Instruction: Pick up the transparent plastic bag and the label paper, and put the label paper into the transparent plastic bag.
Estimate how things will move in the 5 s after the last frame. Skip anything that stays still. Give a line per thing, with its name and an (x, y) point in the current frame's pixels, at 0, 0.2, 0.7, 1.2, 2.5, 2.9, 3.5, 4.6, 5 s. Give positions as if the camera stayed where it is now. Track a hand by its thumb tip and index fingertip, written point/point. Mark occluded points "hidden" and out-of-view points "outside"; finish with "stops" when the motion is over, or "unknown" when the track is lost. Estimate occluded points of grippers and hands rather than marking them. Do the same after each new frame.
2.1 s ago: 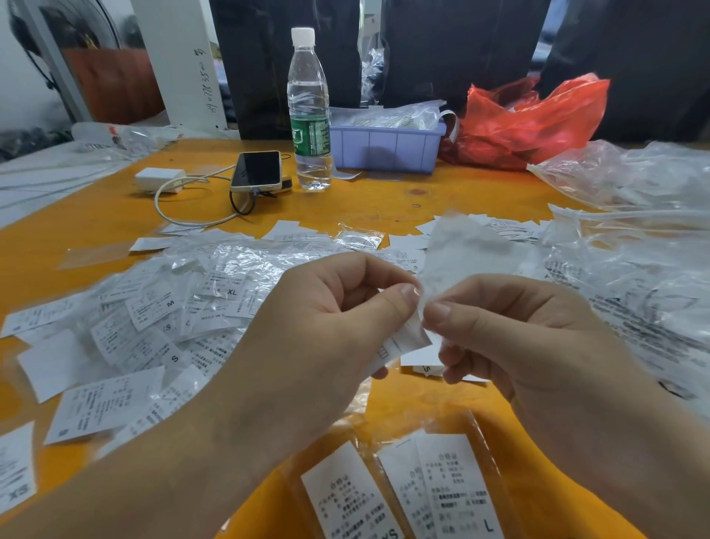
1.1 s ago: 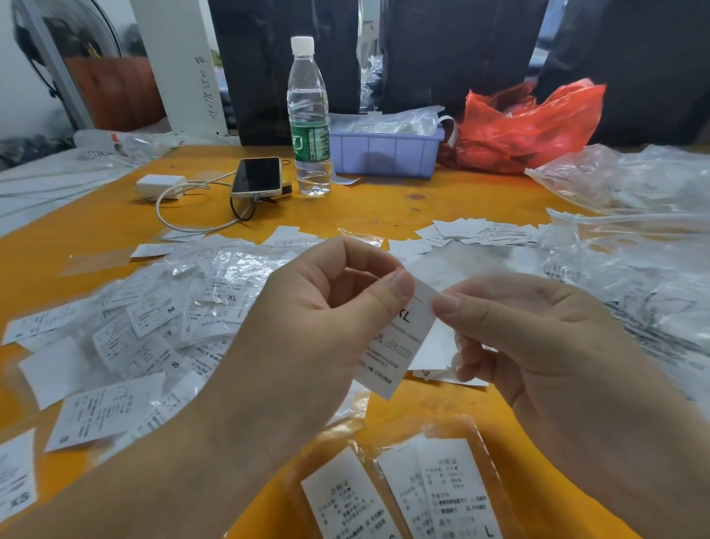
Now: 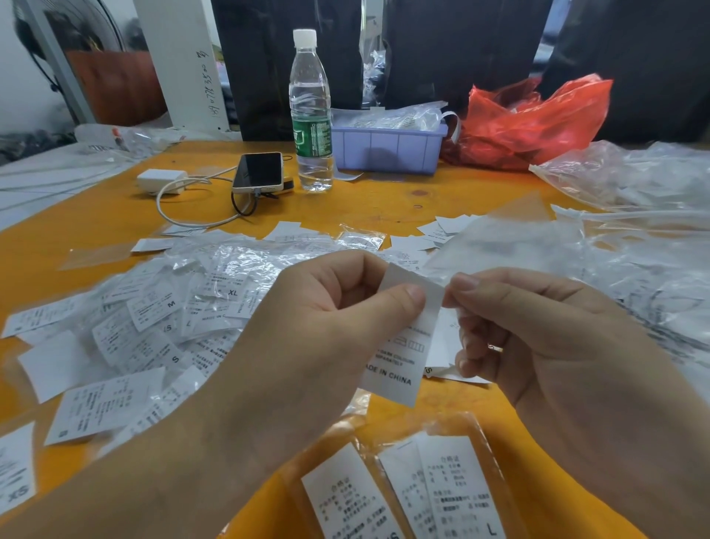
white XL care label: (399, 333) (397, 333) (400, 342) (401, 339) (392, 334) (395, 340) (384, 348) (406, 309) (400, 312)
small transparent plastic bag: (488, 247) (479, 251) (478, 253) (492, 250) (467, 271) (471, 266) (452, 286) (486, 265) (476, 270)
left hand: (425, 291)/(436, 300) (445, 286)/(434, 296) (432, 295)/(438, 302) (427, 291)/(441, 302) (418, 286)/(432, 294) (433, 290)/(428, 310) (437, 334)/(429, 326) (411, 292)/(419, 302) (401, 301)/(416, 312)
right hand: (454, 299)/(438, 316) (450, 303)/(430, 320) (438, 317)/(424, 334) (458, 312)/(437, 309) (421, 333)/(427, 323) (438, 317)/(426, 330) (431, 327)/(422, 343) (421, 343)/(427, 321) (434, 328)/(420, 330)

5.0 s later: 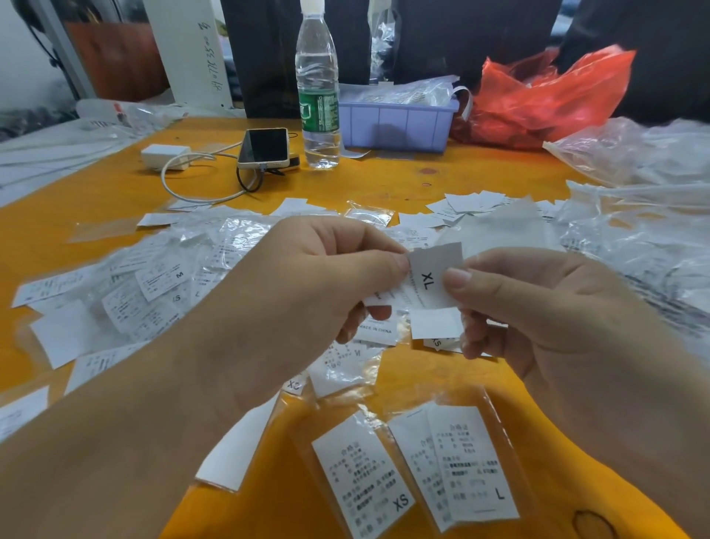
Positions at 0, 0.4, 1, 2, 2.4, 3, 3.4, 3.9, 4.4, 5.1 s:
white XL care label: (413, 279) (405, 295) (420, 286) (472, 259) (479, 261) (489, 275) (468, 256) (432, 259) (379, 321) hidden
small transparent plastic bag: (494, 236) (485, 239) (489, 255) (497, 265) (495, 263) (493, 278) (468, 256) (432, 259) (379, 321) hidden
left hand: (414, 268)/(429, 280) (441, 267)/(431, 276) (446, 248)/(440, 259) (435, 266)/(444, 277) (420, 243)/(457, 269) (433, 282)/(461, 275) (423, 272)/(425, 282) (410, 269)/(416, 290) (293, 246)/(271, 225) (367, 294)/(397, 286)
right hand: (449, 294)/(433, 298) (444, 295)/(423, 304) (428, 299)/(414, 309) (441, 279)/(425, 261) (450, 284)/(413, 275) (447, 298)/(406, 286) (449, 287)/(428, 267) (466, 277)/(443, 273) (466, 272)/(452, 259) (423, 325)/(424, 307)

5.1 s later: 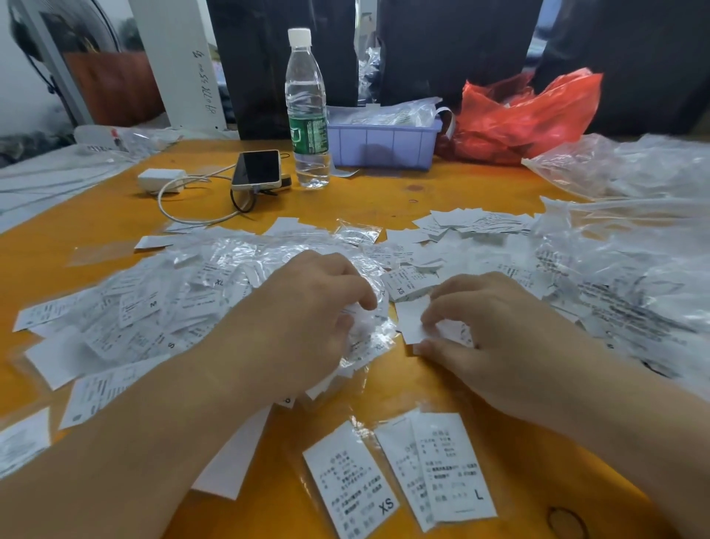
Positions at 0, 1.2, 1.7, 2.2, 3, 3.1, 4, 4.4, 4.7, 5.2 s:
white XS paper label: (449, 330) (420, 315) (461, 342) (634, 337) (550, 343) (511, 335) (368, 312) (373, 328) (377, 329) (370, 316)
small transparent plastic bag: hidden hidden hidden hidden (644, 273) (609, 279) (428, 272) (420, 305) (440, 330) (410, 281)
left hand: (355, 309)/(383, 300) (448, 316)/(432, 326) (501, 345)/(509, 322) (664, 349)/(690, 353) (554, 300)/(614, 313) (509, 295)/(564, 307) (420, 275)/(393, 300) (458, 310)/(403, 329) (453, 320)/(421, 324) (388, 286)/(407, 296)
right hand: (407, 338)/(409, 320) (444, 295)/(449, 287) (642, 300)/(579, 299) (699, 336)/(670, 329) (643, 302)/(662, 257) (628, 317)/(643, 244) (437, 311)/(418, 280) (424, 308)/(403, 288) (425, 296)/(417, 312) (409, 318)/(413, 324)

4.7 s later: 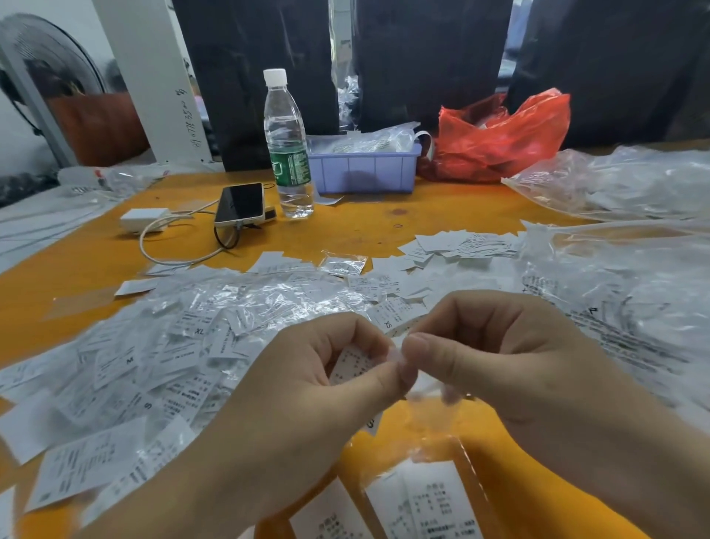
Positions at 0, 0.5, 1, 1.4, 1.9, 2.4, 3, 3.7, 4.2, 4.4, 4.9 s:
white XS paper label: (357, 385) (351, 368) (352, 371) (357, 375) (393, 401) (419, 306) (443, 292) (413, 348) (415, 348) (446, 298) (432, 309)
small transparent plastic bag: (422, 383) (389, 330) (409, 380) (415, 341) (430, 361) (369, 303) (373, 314) (369, 332) (364, 335) (361, 325) (359, 325)
left hand: (433, 376)/(404, 372) (367, 336)/(388, 343) (402, 373)/(410, 347) (393, 363)/(393, 352) (415, 363)/(418, 370) (358, 326)/(367, 324) (371, 333)/(371, 298) (377, 303)/(383, 321) (370, 344)/(377, 302) (385, 339)/(376, 297) (396, 345)/(392, 316)
right hand: (403, 350)/(397, 365) (388, 374)/(395, 375) (383, 411)/(404, 432) (410, 305)/(402, 350) (395, 340)/(407, 360) (452, 289)/(453, 268) (466, 290)/(456, 292) (398, 371)/(424, 362) (443, 335)/(425, 343) (444, 323)/(432, 287) (417, 343)/(425, 278)

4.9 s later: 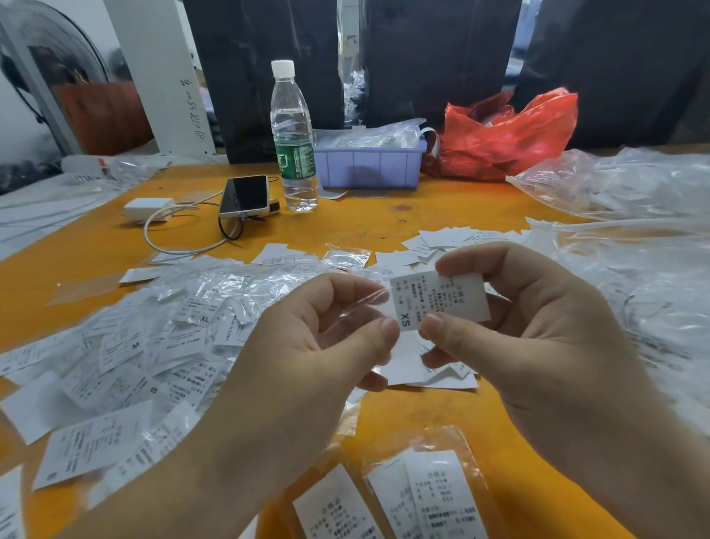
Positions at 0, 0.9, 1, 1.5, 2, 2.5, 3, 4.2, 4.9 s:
white XS paper label: (439, 299) (421, 331) (410, 338) (383, 341) (365, 348) (383, 337) (345, 345) hidden hidden
small transparent plastic bag: (366, 313) (362, 328) (362, 332) (372, 339) (365, 348) (380, 340) (345, 350) hidden hidden
left hand: (403, 334)/(399, 306) (391, 328)/(392, 310) (393, 335)/(391, 309) (431, 339)/(396, 301) (415, 354)/(403, 312) (410, 330)/(406, 334) (374, 315)/(361, 295) (386, 342)/(385, 338) (464, 321)/(475, 318)
right hand: (423, 332)/(433, 268) (405, 361)/(399, 300) (406, 352)/(390, 302) (414, 337)/(408, 282) (404, 348)/(400, 301) (421, 341)/(414, 352) (421, 320)/(426, 347) (404, 328)/(413, 351) (477, 332)/(475, 350)

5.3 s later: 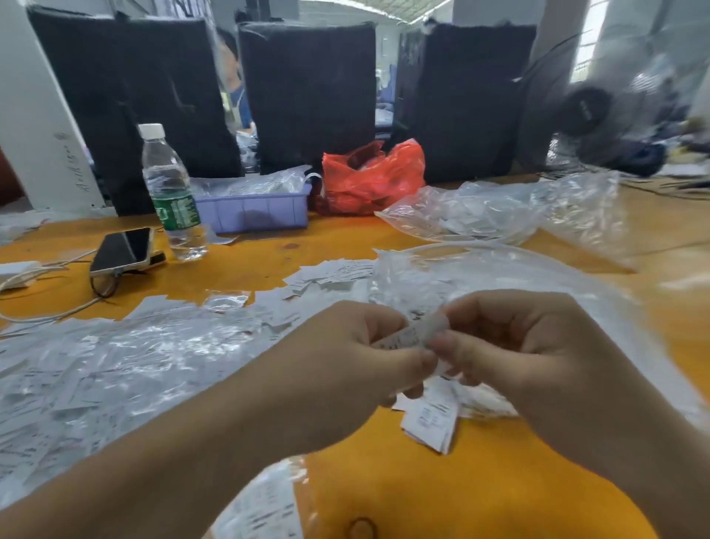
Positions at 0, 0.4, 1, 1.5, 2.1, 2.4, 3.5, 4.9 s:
white XL paper label: (410, 337) (451, 328) (470, 333) (443, 341) (458, 341) (420, 307) (263, 256) (190, 340)
small transparent plastic bag: hidden hidden hidden hidden hidden hidden (308, 248) (198, 366)
left hand: (449, 352)/(431, 375) (444, 324)/(460, 345) (459, 339)/(476, 353) (432, 345)/(449, 357) (453, 346)/(467, 354) (417, 313)/(428, 315) (270, 269)/(276, 265) (203, 340)/(202, 338)
right hand: (427, 346)/(417, 347) (524, 368)/(523, 383) (491, 353)/(497, 365) (488, 352)/(494, 369) (495, 325)/(494, 340) (507, 315)/(495, 306) (306, 264)/(321, 292) (181, 403)/(195, 376)

